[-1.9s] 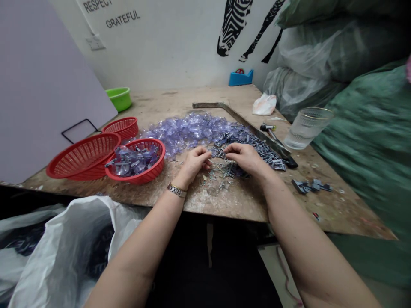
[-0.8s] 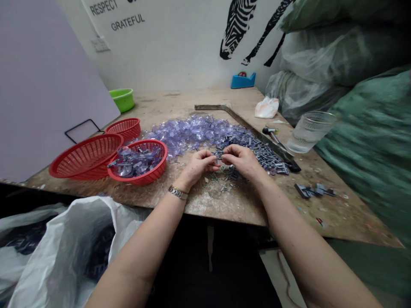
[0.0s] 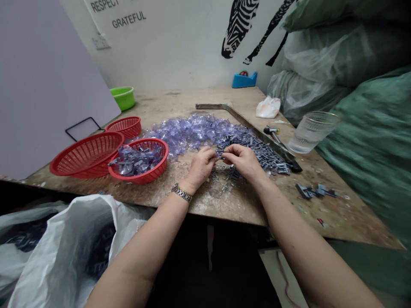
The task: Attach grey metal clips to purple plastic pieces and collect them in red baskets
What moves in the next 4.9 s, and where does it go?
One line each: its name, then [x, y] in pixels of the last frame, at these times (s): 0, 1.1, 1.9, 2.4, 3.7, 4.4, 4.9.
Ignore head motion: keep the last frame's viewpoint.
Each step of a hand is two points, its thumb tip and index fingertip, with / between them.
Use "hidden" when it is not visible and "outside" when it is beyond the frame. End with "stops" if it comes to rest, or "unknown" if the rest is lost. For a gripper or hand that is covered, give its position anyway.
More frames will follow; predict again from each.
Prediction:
purple plastic piece with grey clip: [218, 157] [219, 157] [218, 157] [218, 157] [218, 156] [223, 157] [169, 131]
left hand: [216, 159]/[215, 164] [223, 151]/[218, 158] [218, 154]/[215, 162] [220, 154]/[216, 163] [218, 155]/[215, 163] [225, 157]/[223, 164] [170, 133]/[168, 140]
right hand: [221, 154]/[225, 156] [221, 154]/[225, 157] [221, 155]/[223, 157] [220, 155]/[223, 157] [218, 156]/[221, 158] [224, 156]/[225, 158] [236, 165]/[235, 160]

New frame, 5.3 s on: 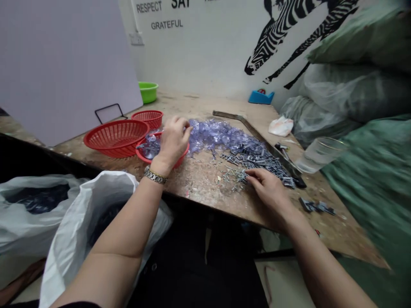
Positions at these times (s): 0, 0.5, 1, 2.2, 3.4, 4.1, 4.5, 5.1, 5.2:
purple plastic piece with grey clip: hidden hidden hidden [240, 169] [243, 174] [249, 173] [245, 163] [251, 158] [251, 157]
left hand: [190, 129]/[190, 132] [233, 159]/[234, 162] [231, 155]/[232, 159] [246, 169]/[241, 171] [241, 172]/[238, 167] [251, 176]/[247, 173] [244, 162]/[242, 160] [252, 157]/[244, 156] [251, 155]/[244, 155]
right hand: [248, 176]/[244, 175] [250, 182]/[245, 180] [252, 180]/[248, 180] [258, 173]/[255, 177] [256, 174]/[253, 175] [255, 172]/[255, 172] [260, 169]/[257, 170] [254, 158]/[258, 158] [254, 156]/[258, 158]

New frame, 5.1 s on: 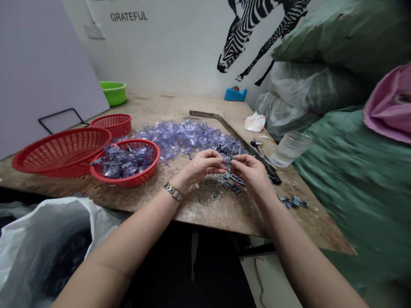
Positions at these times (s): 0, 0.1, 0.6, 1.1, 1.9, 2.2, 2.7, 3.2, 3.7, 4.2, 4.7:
purple plastic piece with grey clip: [225, 162] [225, 161] [225, 158] [224, 164] [218, 168] [218, 169] [219, 167] [220, 169] [220, 172] [220, 173] [221, 169]
left hand: [226, 160]/[219, 160] [225, 159]/[218, 159] [223, 154]/[218, 155] [226, 163]/[218, 165] [220, 165]/[216, 165] [221, 165]/[216, 166] [221, 163]/[214, 165] [223, 166]/[216, 167] [221, 170]/[217, 170] stops
right hand: [229, 161]/[234, 160] [228, 159]/[233, 160] [234, 156]/[240, 160] [227, 164]/[229, 167] [227, 166]/[227, 171] [225, 167]/[226, 171] [224, 168]/[225, 172] [223, 169]/[225, 174] [223, 171]/[226, 178] [223, 172]/[224, 176] [222, 171]/[221, 170]

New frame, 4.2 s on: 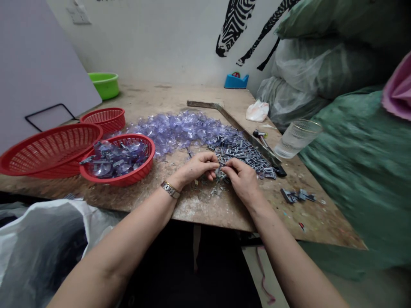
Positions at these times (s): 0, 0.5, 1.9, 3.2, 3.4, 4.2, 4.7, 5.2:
large red plastic basket: [51, 151] [51, 151] [51, 151] [51, 151] [51, 151] [58, 148] [59, 148] [53, 116]
purple plastic piece with grey clip: [220, 168] [221, 163] [225, 163] [98, 115] [79, 131] hidden hidden hidden
left hand: [220, 166]/[217, 167] [221, 166]/[220, 167] [230, 167]/[220, 172] [90, 119]/[96, 123] [78, 137]/[76, 141] [91, 145]/[92, 152] [90, 149]/[92, 152] [66, 128]/[74, 129]
right hand: [223, 167]/[225, 171] [223, 166]/[222, 164] [225, 165]/[225, 167] [224, 165]/[222, 162] [222, 167]/[220, 164] [220, 169]/[217, 169] stops

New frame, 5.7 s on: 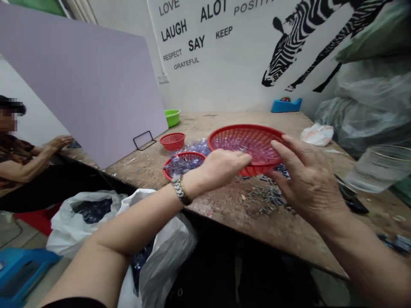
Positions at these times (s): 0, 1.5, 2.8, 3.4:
large red plastic basket: [249, 149] [277, 171] [277, 169] [268, 170]
red basket filled with purple clips: [184, 166] [168, 167] [162, 159] [162, 159]
left hand: [240, 163]/[241, 165] [180, 179]/[180, 180] [217, 161]/[202, 149] [214, 148]/[209, 146]
right hand: [269, 167]/[273, 144] [290, 194]/[285, 194] [294, 196]/[287, 194] [282, 196]/[276, 194]

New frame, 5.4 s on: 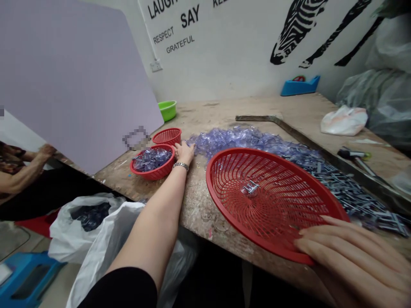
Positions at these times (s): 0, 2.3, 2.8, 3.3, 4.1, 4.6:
large red plastic basket: hidden hidden hidden [231, 222] [209, 186] [209, 187]
left hand: [194, 144]/[185, 144] [184, 144]/[179, 145] [197, 139]/[192, 140] [199, 139]/[196, 136] [197, 144]/[194, 142] [191, 146]/[190, 144]

